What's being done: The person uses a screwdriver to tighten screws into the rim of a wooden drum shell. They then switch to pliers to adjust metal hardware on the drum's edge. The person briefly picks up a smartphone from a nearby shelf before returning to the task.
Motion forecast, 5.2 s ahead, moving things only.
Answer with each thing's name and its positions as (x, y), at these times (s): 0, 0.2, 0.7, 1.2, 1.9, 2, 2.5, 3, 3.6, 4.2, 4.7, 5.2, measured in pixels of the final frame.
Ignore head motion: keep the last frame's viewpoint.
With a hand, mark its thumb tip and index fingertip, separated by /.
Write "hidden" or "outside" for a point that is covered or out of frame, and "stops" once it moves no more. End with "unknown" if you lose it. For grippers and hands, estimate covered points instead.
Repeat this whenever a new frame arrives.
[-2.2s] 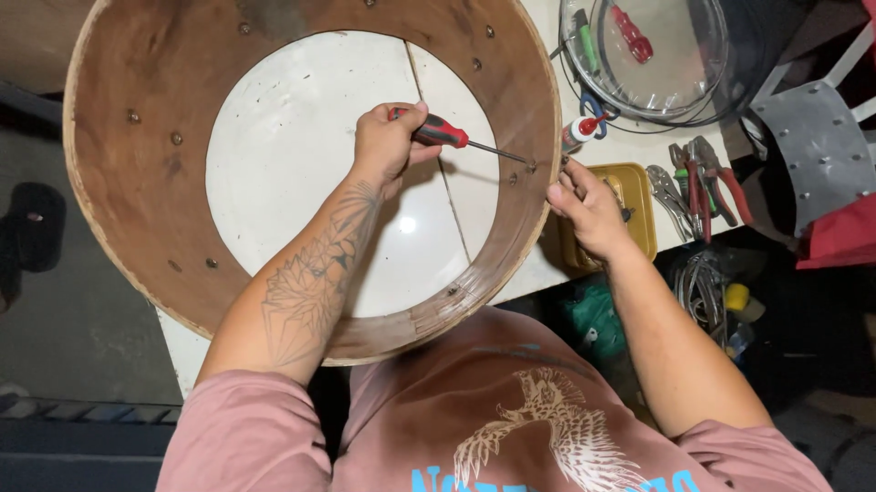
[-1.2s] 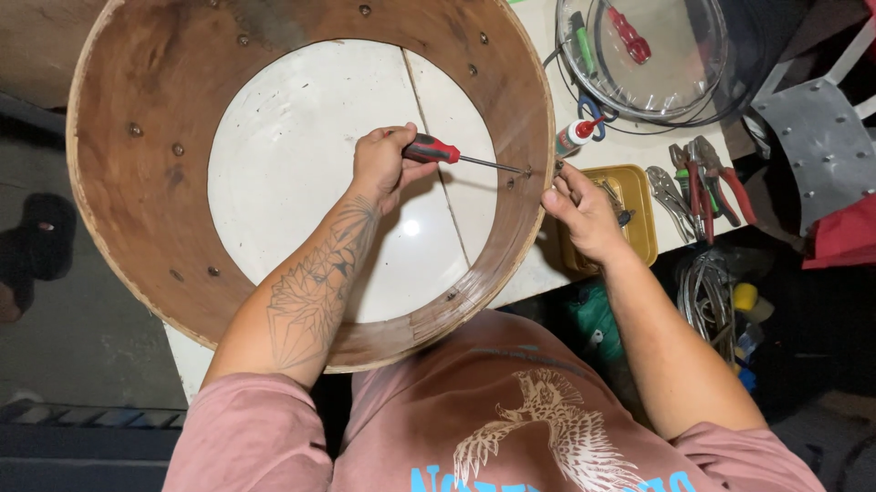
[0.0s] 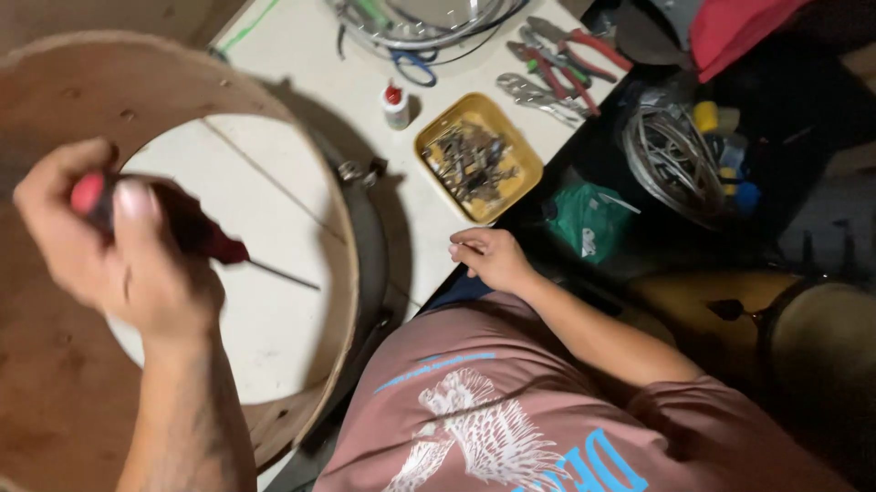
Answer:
red and black screwdriver: (185, 230) (318, 249) (500, 162) (560, 133) (519, 134) (519, 134) (519, 134) (519, 134) (519, 134) (519, 134) hidden hidden
left hand: (126, 192)/(110, 150) (335, 258)/(270, 192) (579, 185)/(580, 182) (495, 236)/(485, 225) (475, 200)/(471, 193) (475, 206)/(472, 196) (456, 238)/(451, 229) (460, 249)/(454, 247) (316, 221)/(314, 209) (334, 186)/(338, 194) (354, 177)/(362, 182) (358, 170)/(375, 156)
right hand: (453, 247)/(452, 243) (479, 223)/(475, 221) (523, 174)/(494, 197) (556, 146)/(549, 119) (565, 139)/(562, 123) (570, 131)/(566, 119) (552, 140)/(547, 126) (465, 196)/(454, 182) (455, 206)/(444, 187) (347, 155)/(358, 197) (351, 153)/(355, 198) (304, 175)/(319, 186)

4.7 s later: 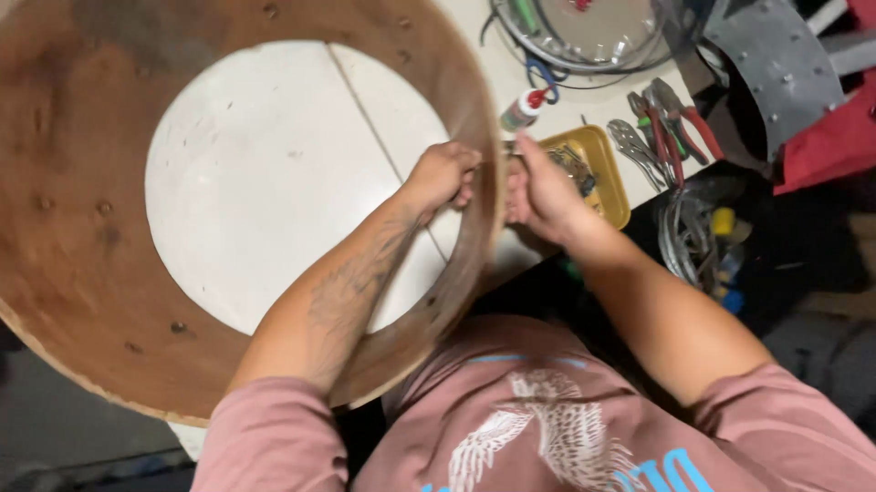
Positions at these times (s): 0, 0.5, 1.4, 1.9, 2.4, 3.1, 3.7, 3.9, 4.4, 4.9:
red-handled slip-joint pliers: (657, 131) (657, 131) (657, 131) (657, 131) (661, 114) (781, 63) (445, 84) (398, 144) (428, 156) (433, 159)
left hand: (478, 157)/(481, 164) (473, 150)/(491, 143) (460, 157)/(468, 173) (524, 157)/(484, 176) (522, 134)/(484, 153) (582, 112)/(570, 98) (440, 153)/(412, 147) (390, 186)/(375, 189) (404, 171)/(400, 160) (409, 178)/(401, 173)
right hand: (518, 136)/(500, 179) (490, 141)/(475, 155) (502, 142)/(481, 154) (562, 198)/(527, 216) (650, 135)/(650, 132) (784, 107)/(773, 138) (491, 158)/(472, 128) (542, 131)/(535, 125) (523, 131)/(511, 135) (511, 110)/(508, 152)

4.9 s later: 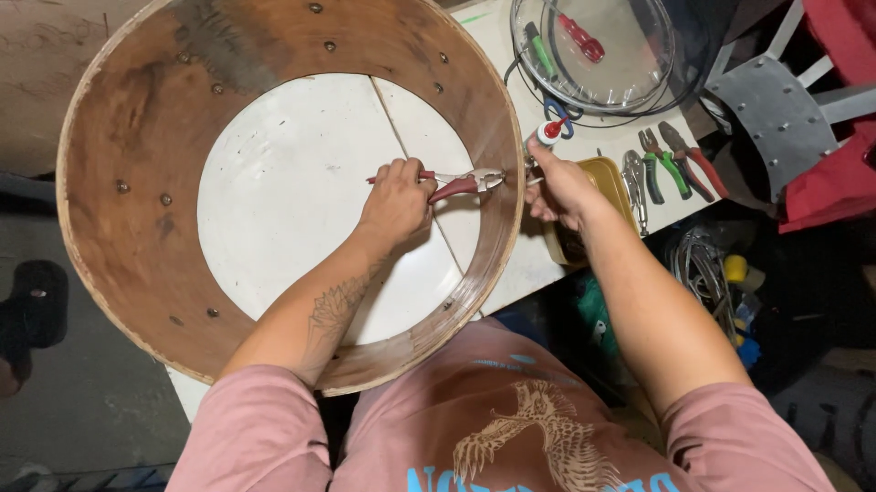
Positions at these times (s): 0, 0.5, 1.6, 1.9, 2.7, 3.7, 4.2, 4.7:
chrome drum lug: (531, 167) (530, 165) (525, 155) (528, 183) (520, 176) (524, 147) (525, 155) (524, 170)
right hand: (530, 138)/(525, 176) (521, 142)/(525, 186) (530, 146)/(526, 151) (539, 179)/(523, 185) (538, 169)/(515, 191) (519, 157)/(520, 144) (550, 132)/(522, 151) (521, 184)/(524, 178)

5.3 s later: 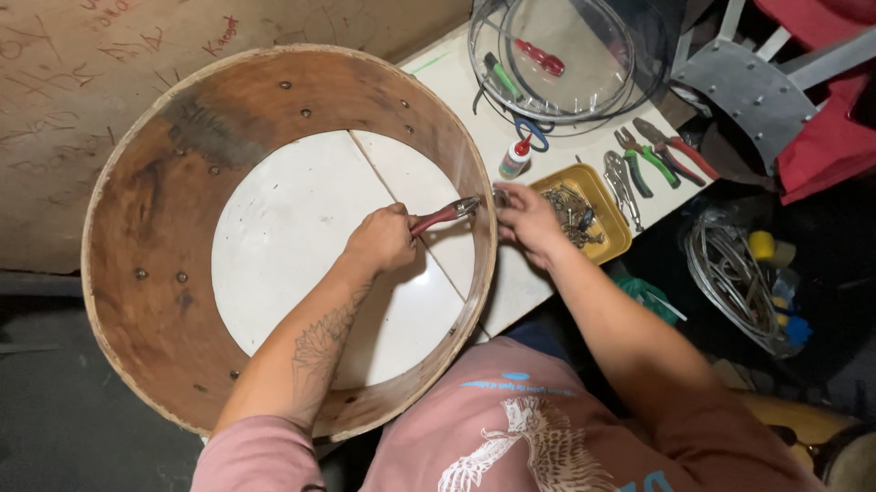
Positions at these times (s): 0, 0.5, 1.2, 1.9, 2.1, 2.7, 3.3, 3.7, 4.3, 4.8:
chrome drum lug: (500, 198) (501, 200) (496, 184) (498, 200) (499, 198) (497, 190) (495, 190) (499, 200) (506, 206) (496, 181)
right hand: (499, 214)/(499, 186) (497, 215)/(496, 195) (499, 188)/(500, 169) (500, 211)/(500, 193) (496, 213)/(500, 187) (499, 193)/(492, 176) (496, 208)/(497, 175) (493, 210)/(493, 188) (520, 170)/(495, 182) (508, 172)/(494, 171)

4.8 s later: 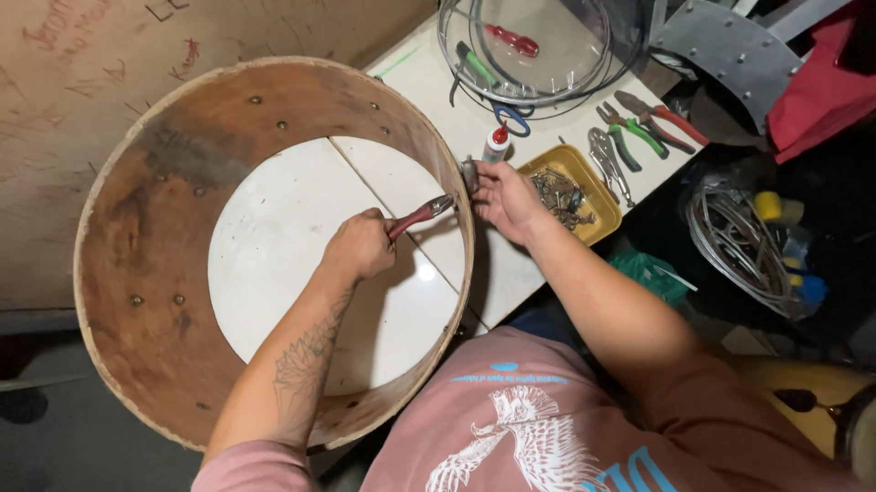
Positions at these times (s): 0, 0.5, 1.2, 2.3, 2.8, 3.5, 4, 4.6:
red-handled slip-joint pliers: (418, 216) (417, 218) (416, 217) (543, 184) (619, 144) (600, 147) (593, 153) (593, 153)
chrome drum lug: (469, 174) (473, 183) (473, 199) (562, 194) hidden hidden hidden hidden
left hand: (389, 247)/(387, 245) (388, 249)/(386, 249) (385, 249)/(388, 245) (523, 194)/(495, 179) (627, 192)/(602, 199) (616, 163)/(613, 166) (671, 188)/(658, 189) (505, 325)/(494, 330)
right hand: (480, 164)/(467, 164) (478, 179)/(472, 167) (479, 217)/(474, 195) (580, 183)/(561, 178) (577, 221)/(569, 204) (654, 187)/(645, 183) (644, 178)/(639, 177) (605, 155)/(600, 153)

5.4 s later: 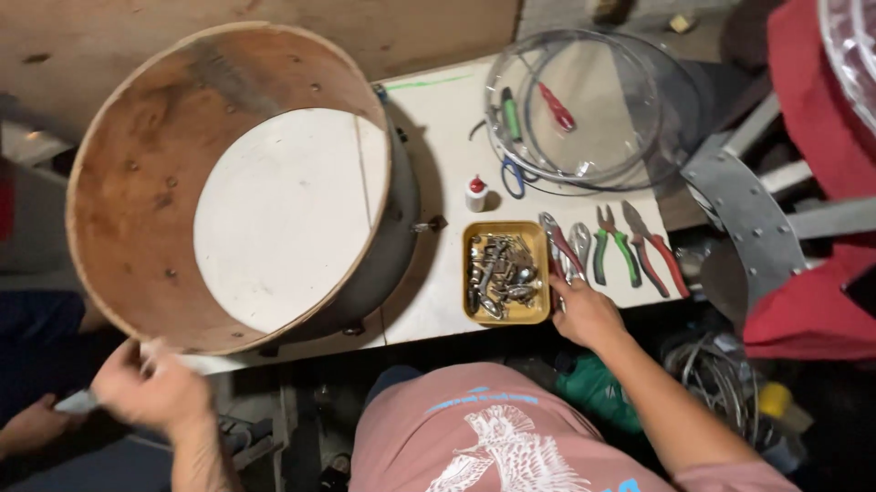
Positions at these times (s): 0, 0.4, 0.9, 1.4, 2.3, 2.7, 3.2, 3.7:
red and black screwdriver: (554, 271) (552, 270) (613, 311) (497, 327) (458, 336) (452, 334) (465, 334) (488, 332)
black smartphone: (862, 290) (862, 290) (862, 290) (862, 290) outside outside outside outside
left hand: (149, 349)/(133, 339) (371, 305)/(357, 258) (380, 324)/(383, 292) (479, 332)/(489, 303) (450, 349)/(445, 317) (444, 346)/(441, 318) (455, 347)/(453, 320) (472, 343)/(473, 319)
right hand: (559, 315)/(550, 277) (555, 314)/(560, 279) (614, 326)/(630, 306) (796, 294)/(824, 300) (859, 254)/outside outside (806, 338)/(870, 341) (862, 331)/outside

